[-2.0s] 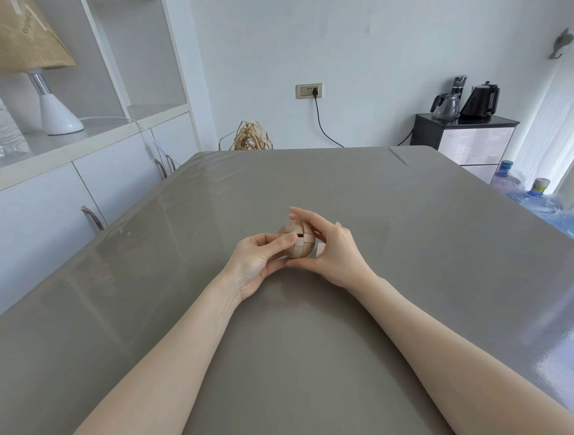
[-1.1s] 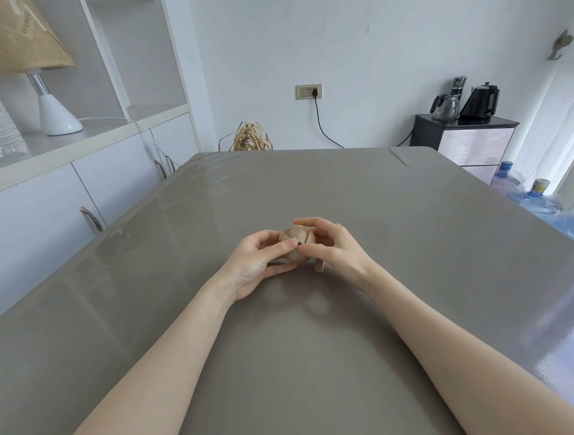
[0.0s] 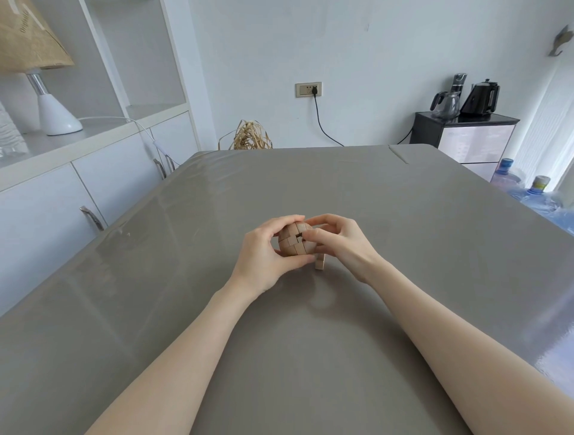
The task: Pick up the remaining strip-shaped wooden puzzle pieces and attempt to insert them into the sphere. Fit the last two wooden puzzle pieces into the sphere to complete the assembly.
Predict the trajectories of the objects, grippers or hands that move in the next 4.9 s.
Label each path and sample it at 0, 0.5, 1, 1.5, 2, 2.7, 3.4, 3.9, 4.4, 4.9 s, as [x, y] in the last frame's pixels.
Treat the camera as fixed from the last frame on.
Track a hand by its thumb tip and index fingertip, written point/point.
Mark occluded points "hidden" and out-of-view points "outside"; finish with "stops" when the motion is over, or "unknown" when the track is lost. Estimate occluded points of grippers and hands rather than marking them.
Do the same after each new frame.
left hand: [316, 258]/[303, 217] [310, 259]/[304, 217] [305, 260]/[298, 219] [306, 261]/[295, 219] [306, 262]/[295, 222] [307, 264]/[296, 223] [303, 263]/[298, 223] [305, 262]/[303, 219] [305, 255]/[303, 217] [307, 257]/[303, 220]
right hand: [303, 233]/[301, 228] [303, 239]/[303, 231] [313, 230]/[310, 219] [363, 233]/[336, 213] [346, 232]/[329, 227] [337, 229]/[340, 235] [336, 233]/[331, 233] [335, 227]/[327, 228] [299, 244]/[300, 220] [299, 245]/[299, 228]

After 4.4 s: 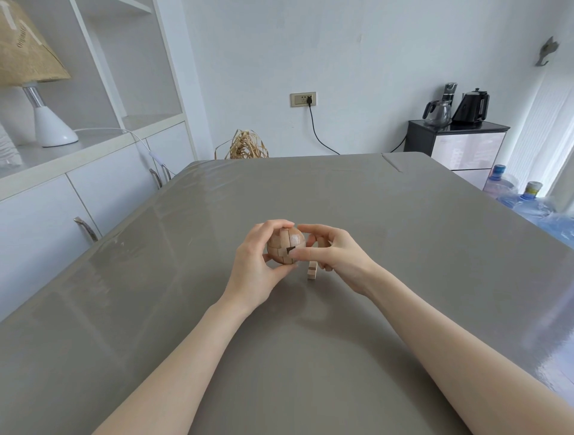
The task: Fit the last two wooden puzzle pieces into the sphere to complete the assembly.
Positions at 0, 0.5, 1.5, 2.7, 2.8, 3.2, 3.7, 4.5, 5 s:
wooden puzzle sphere: [286, 245] [287, 248] [291, 251] [291, 247] [291, 246] [291, 247] [286, 255] stops
curved wooden puzzle piece: [322, 242] [322, 244] [324, 250] [324, 259] [323, 260] [323, 259] hidden hidden [327, 256]
left hand: [297, 264]/[294, 227] [299, 267]/[294, 230] [299, 254]/[294, 220] [304, 267]/[288, 229] [304, 268]/[293, 227] [303, 269]/[291, 230] [297, 277]/[286, 236] [299, 277]/[293, 237] [301, 279]/[293, 229]
right hand: [291, 254]/[292, 229] [290, 255]/[291, 238] [293, 270]/[295, 240] [298, 231]/[299, 218] [299, 233]/[300, 221] [297, 234]/[299, 227] [288, 241]/[293, 243] [295, 241]/[297, 244] [300, 274]/[301, 226]

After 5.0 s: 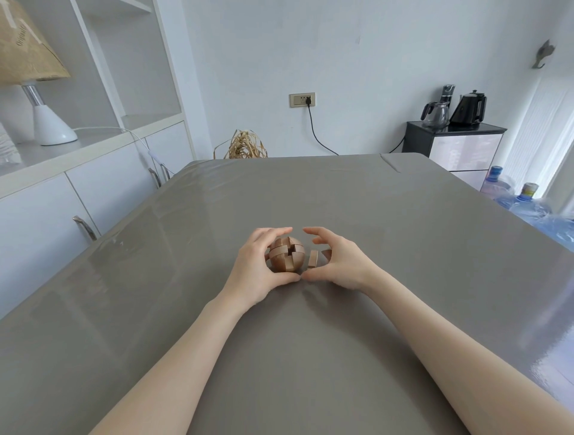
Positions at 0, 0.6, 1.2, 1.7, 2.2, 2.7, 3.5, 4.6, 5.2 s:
notched wooden puzzle strip: [313, 261] [313, 260] [313, 246] [303, 231] [298, 216] [297, 218] [306, 216] stops
curved wooden puzzle piece: [326, 255] [325, 255] [331, 248] [331, 237] [334, 231] [325, 234] [302, 209] [317, 216] [316, 219]
left hand: [301, 278]/[293, 228] [296, 272]/[290, 229] [297, 246]/[290, 224] [311, 218]/[301, 198] [301, 209]/[293, 203] [296, 222]/[282, 221] [287, 217]/[292, 208] [310, 226]/[313, 213] [312, 228]/[312, 218]
right hand: [299, 273]/[301, 225] [302, 273]/[305, 228] [309, 263]/[307, 214] [300, 250]/[302, 196] [333, 230]/[322, 200] [332, 217]/[333, 210] [320, 225]/[319, 216] stops

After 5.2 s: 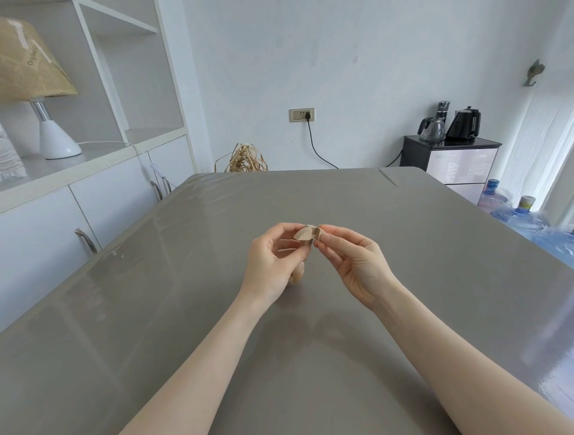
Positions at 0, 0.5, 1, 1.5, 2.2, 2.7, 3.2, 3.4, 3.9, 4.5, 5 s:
wooden puzzle sphere: [291, 270] [291, 270] [291, 270] [291, 270] [286, 266] [296, 268] [303, 268] [303, 268] [303, 269] [303, 268] [309, 264]
notched wooden puzzle strip: [304, 235] [301, 236] [299, 237] [301, 234] [329, 233] [328, 234] [328, 237] [329, 237] [327, 237] [313, 246] [321, 252]
curved wooden puzzle piece: [316, 234] [308, 247] [304, 249] [304, 250] [320, 249] [318, 247] [315, 249] [316, 250] [315, 250] [308, 257] hidden
left hand: [312, 243]/[312, 233] [310, 236]/[309, 229] [307, 238]/[308, 232] [304, 233]/[307, 228] [291, 283]/[297, 243] [309, 285]/[301, 248] [315, 284]/[305, 249] [316, 283]/[307, 251] [317, 283]/[306, 253] [317, 282]/[305, 253] [324, 281]/[312, 248]
right hand: [321, 236]/[317, 230] [320, 239]/[314, 232] [316, 243]/[311, 236] [310, 243]/[303, 231] [323, 240]/[321, 236] [319, 248]/[318, 239] [316, 252]/[317, 244] [317, 251]/[320, 246] [320, 250]/[321, 246] [310, 267]/[305, 251] [320, 234]/[304, 245]

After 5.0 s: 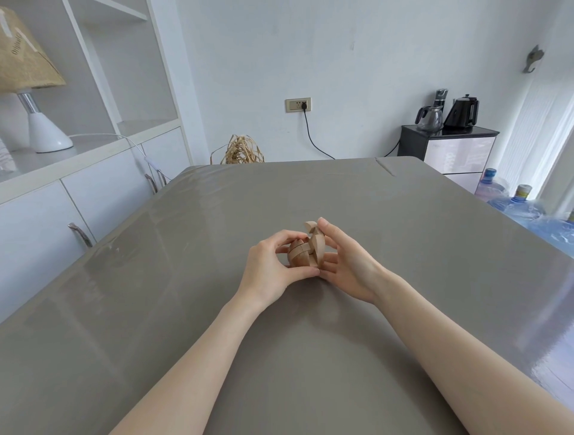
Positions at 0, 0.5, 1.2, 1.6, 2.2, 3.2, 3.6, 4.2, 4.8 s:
wooden puzzle sphere: [304, 254] [307, 252] [309, 254] [310, 253] [310, 253] [313, 246] [308, 246] [308, 255] [312, 254]
notched wooden puzzle strip: [317, 242] [316, 252] [319, 260] [320, 257] hidden hidden hidden hidden hidden
left hand: [319, 271]/[307, 238] [320, 272]/[306, 230] [324, 274]/[311, 227] [325, 271]/[312, 231] [320, 263]/[313, 230] [321, 259]/[312, 228] [312, 253]/[302, 232] stops
right hand: [315, 224]/[299, 235] [310, 236]/[294, 247] [310, 240]/[295, 249] [311, 238]/[296, 245] [312, 238]/[293, 250] [312, 238]/[301, 245] [309, 268]/[308, 233] [304, 271]/[305, 248] [303, 270]/[308, 241]

